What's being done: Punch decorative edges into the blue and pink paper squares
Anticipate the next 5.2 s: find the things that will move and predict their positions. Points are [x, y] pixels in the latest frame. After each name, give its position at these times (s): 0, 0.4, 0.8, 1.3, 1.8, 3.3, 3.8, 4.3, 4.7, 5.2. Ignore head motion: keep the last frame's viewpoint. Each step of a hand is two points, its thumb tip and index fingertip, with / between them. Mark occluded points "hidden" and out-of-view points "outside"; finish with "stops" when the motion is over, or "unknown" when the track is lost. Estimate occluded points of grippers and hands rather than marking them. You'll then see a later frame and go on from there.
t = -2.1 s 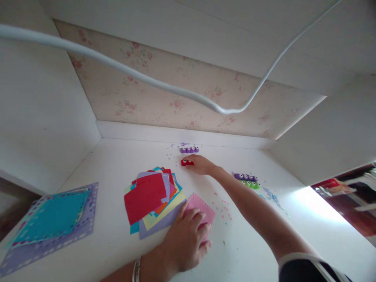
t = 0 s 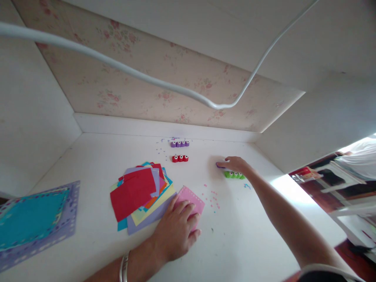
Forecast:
row of dark purple craft punches: [223, 165] [211, 160] [194, 154] [181, 151] [176, 144] [179, 147] stops
row of green craft punches: [234, 175] [234, 175] [234, 175] [234, 175] [234, 175] [231, 175] [228, 174] [213, 164] [197, 156] [186, 153]
right hand: [218, 164]/[225, 162] [206, 159]/[214, 158] [190, 153]/[198, 148] [177, 150]/[189, 139] [173, 149]/[186, 135] [230, 172]/[237, 165] [226, 172]/[233, 167] [208, 162]/[216, 155] [193, 155]/[202, 147] [182, 152]/[193, 143]

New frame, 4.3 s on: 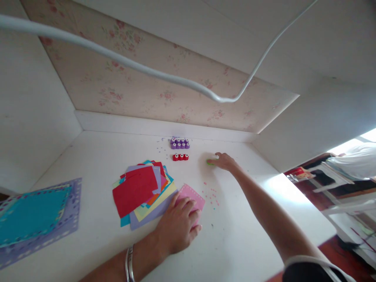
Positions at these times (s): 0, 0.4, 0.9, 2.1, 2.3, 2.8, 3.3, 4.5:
row of green craft punches: [213, 163] [196, 155] [186, 152] [179, 151] stops
right hand: [208, 160]/[216, 154] [193, 153]/[201, 146] [182, 151]/[193, 142] [173, 144]/[185, 137] [186, 144]/[189, 146] [175, 162]/[176, 164] [177, 159]/[178, 163] [217, 184]/[211, 183]

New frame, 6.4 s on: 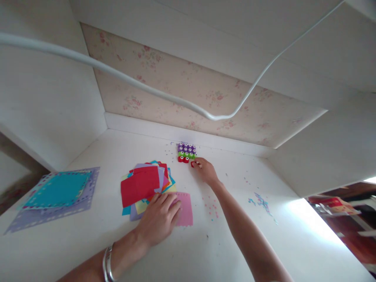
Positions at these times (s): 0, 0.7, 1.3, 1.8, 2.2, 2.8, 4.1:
single red craft punch: [194, 164] [203, 194] [203, 192] [202, 193] [202, 193] [198, 197] [196, 199]
pink paper square: [182, 209] [184, 208] [189, 208] [188, 209] [188, 209] [190, 213] [192, 216]
left hand: [180, 208]/[182, 204] [187, 195]/[188, 195] [194, 192]/[191, 199] [193, 193]/[190, 202] [193, 193]/[190, 201] [193, 196]/[193, 196] [196, 235]/[196, 219]
right hand: [196, 163]/[192, 161] [207, 197]/[202, 191] [206, 194]/[204, 190] [205, 195]/[204, 191] [205, 196]/[204, 192] [201, 201]/[198, 197] [196, 192]/[194, 198]

